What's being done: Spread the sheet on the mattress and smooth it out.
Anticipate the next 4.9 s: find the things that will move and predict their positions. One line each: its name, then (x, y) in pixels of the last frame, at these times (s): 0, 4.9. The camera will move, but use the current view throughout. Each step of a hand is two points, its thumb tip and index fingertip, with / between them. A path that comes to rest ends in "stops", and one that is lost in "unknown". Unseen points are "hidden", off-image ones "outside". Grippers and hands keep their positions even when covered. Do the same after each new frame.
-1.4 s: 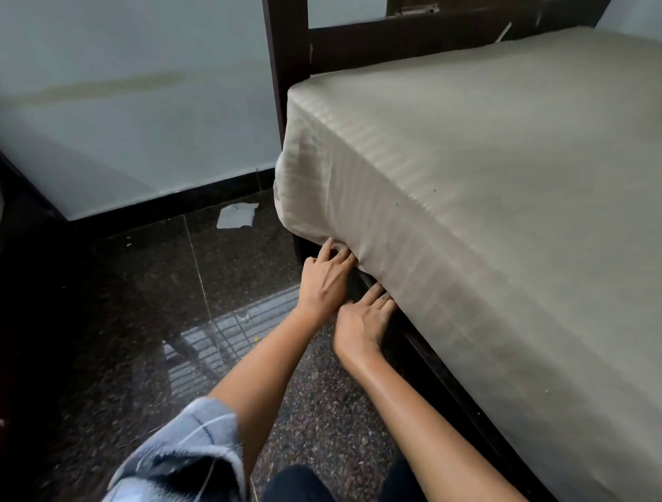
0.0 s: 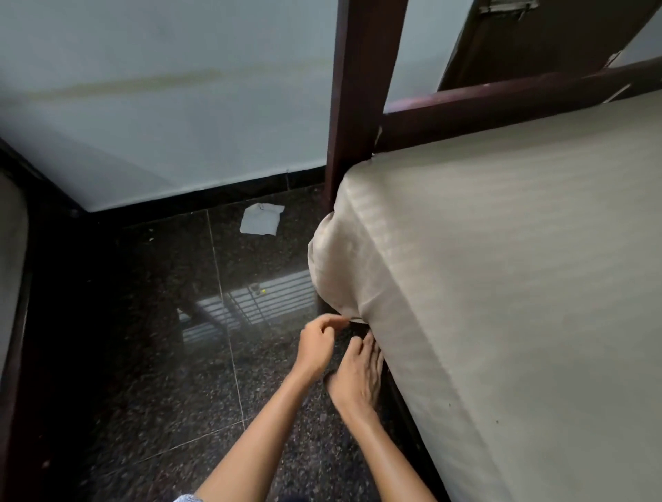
beige striped bed sheet: (528, 290) (539, 242)
left hand: (327, 333)/(347, 321) (305, 227)/(322, 216)
right hand: (321, 403)/(343, 368) (329, 261)/(324, 268)

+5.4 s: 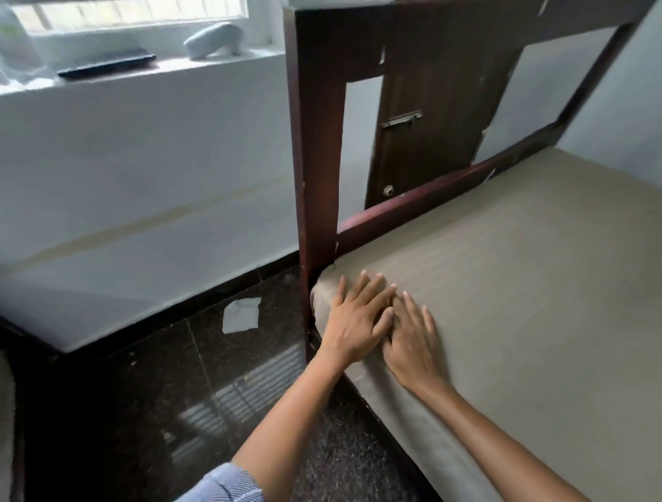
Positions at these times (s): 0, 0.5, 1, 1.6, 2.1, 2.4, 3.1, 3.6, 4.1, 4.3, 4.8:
beige striped bed sheet: (528, 311) (593, 337) (616, 303) outside (645, 327) (625, 297) outside outside outside outside hidden
left hand: (392, 307)/(393, 283) (390, 307)/(392, 285) (403, 304)/(387, 272) (510, 332)/(497, 310) (500, 347)/(497, 320) (516, 294)/(516, 290) (589, 303)/(576, 295) outside outside outside unknown
right hand: (382, 323)/(389, 301) (382, 324)/(384, 305) (376, 323)/(384, 297) (654, 424)/(660, 411) (640, 422)/(646, 409) (597, 360)/(613, 356) outside outside outside unknown

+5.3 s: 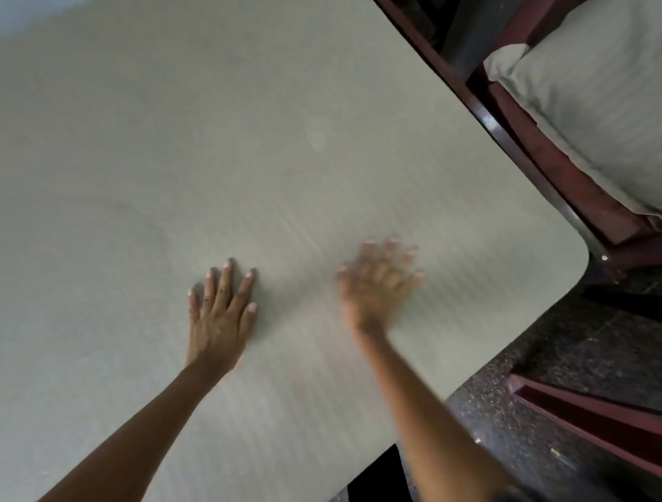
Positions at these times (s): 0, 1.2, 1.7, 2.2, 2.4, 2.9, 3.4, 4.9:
beige striped bed sheet: (248, 228) (230, 176) (166, 179) (149, 190) (154, 179) (128, 202) (92, 243) (78, 358)
left hand: (251, 301)/(248, 272) (181, 205)/(170, 180) (94, 198)/(70, 180) (108, 206)/(80, 185) (108, 205)/(78, 184) (108, 207)/(72, 185) (48, 270)/(30, 246) (127, 447)/(105, 425)
right hand: (349, 264)/(380, 245) (322, 147)/(338, 125) (165, 207)/(168, 174) (133, 160)/(141, 129) (112, 172)/(112, 140) (89, 132)/(81, 95) (113, 178)/(111, 147) (190, 344)/(189, 308)

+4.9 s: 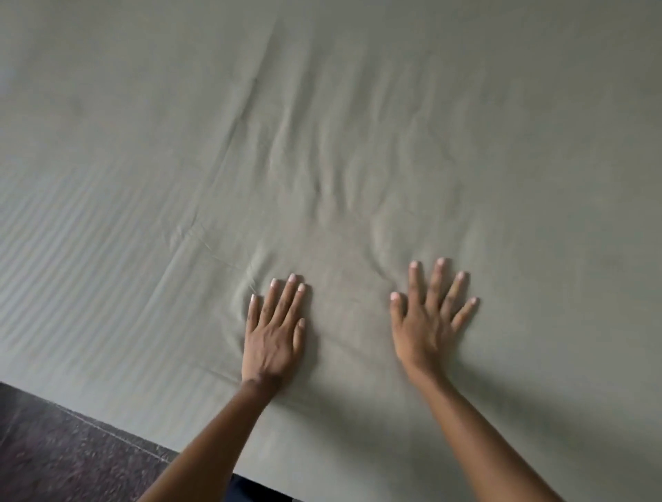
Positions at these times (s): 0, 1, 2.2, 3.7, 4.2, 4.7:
beige striped bed sheet: (331, 228) (172, 196) (265, 134) (162, 89) (118, 105) (149, 118)
left hand: (301, 316)/(299, 285) (136, 265)/(148, 232) (233, 145)/(248, 130) (136, 81)/(139, 57) (97, 101)/(105, 78) (121, 164)/(140, 138)
right hand: (396, 298)/(416, 270) (148, 264)/(162, 236) (217, 177)/(232, 145) (212, 37)/(245, 21) (108, 65)/(135, 50) (64, 183)/(81, 143)

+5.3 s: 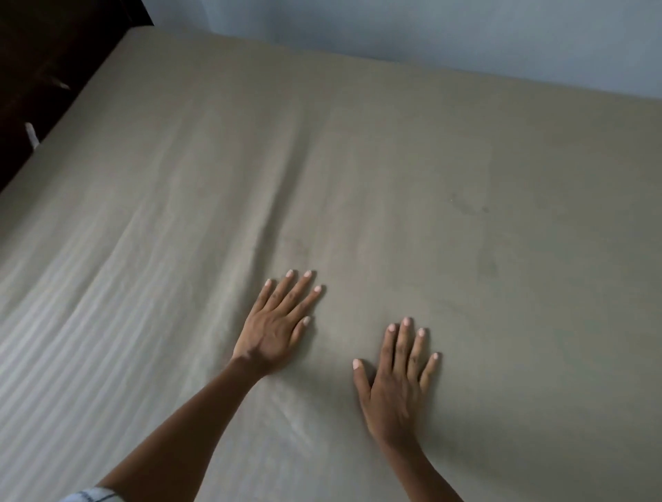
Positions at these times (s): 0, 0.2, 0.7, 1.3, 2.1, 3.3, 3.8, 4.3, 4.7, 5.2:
beige striped bed sheet: (372, 269) (320, 272) (218, 256) (156, 242) (246, 231) (229, 180) (208, 160) (171, 172) (161, 201) (160, 250)
left hand: (308, 316)/(316, 285) (262, 320)/(272, 289) (171, 315)/(192, 285) (42, 270)/(52, 238) (105, 213)/(91, 182) (182, 139)/(202, 123) (123, 112)/(124, 86) (78, 145)/(97, 127) (67, 190)/(77, 163) (27, 302)/(55, 272)
right hand: (359, 362)/(392, 333) (312, 353)/(352, 326) (173, 334)/(215, 306) (45, 292)/(79, 261) (252, 223)/(294, 217) (247, 146)/(288, 144) (123, 120)/(135, 98) (66, 160)/(97, 140) outside/(16, 227) (60, 366)/(94, 324)

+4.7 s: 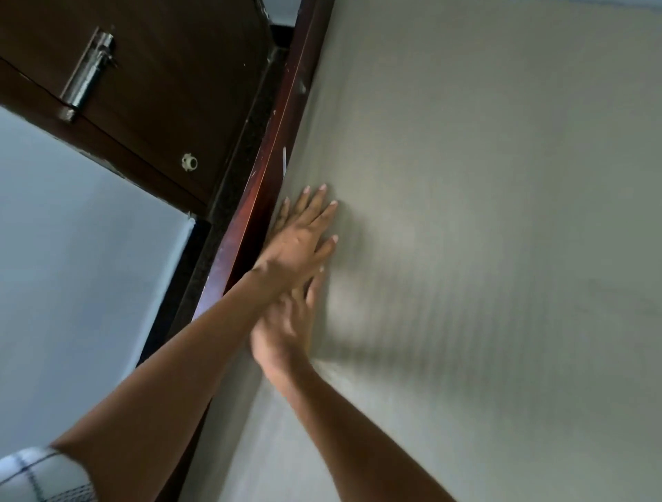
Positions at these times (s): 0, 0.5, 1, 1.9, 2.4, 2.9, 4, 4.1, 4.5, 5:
beige striped bed sheet: (465, 248) (503, 325) (524, 405) (600, 247) stops
left hand: (334, 231)/(334, 193) (337, 379)/(345, 336) (289, 404)/(289, 353) outside outside outside unknown
right hand: (252, 304)/(268, 272) (388, 453)/(405, 401) (306, 448)/(342, 392) outside outside outside unknown

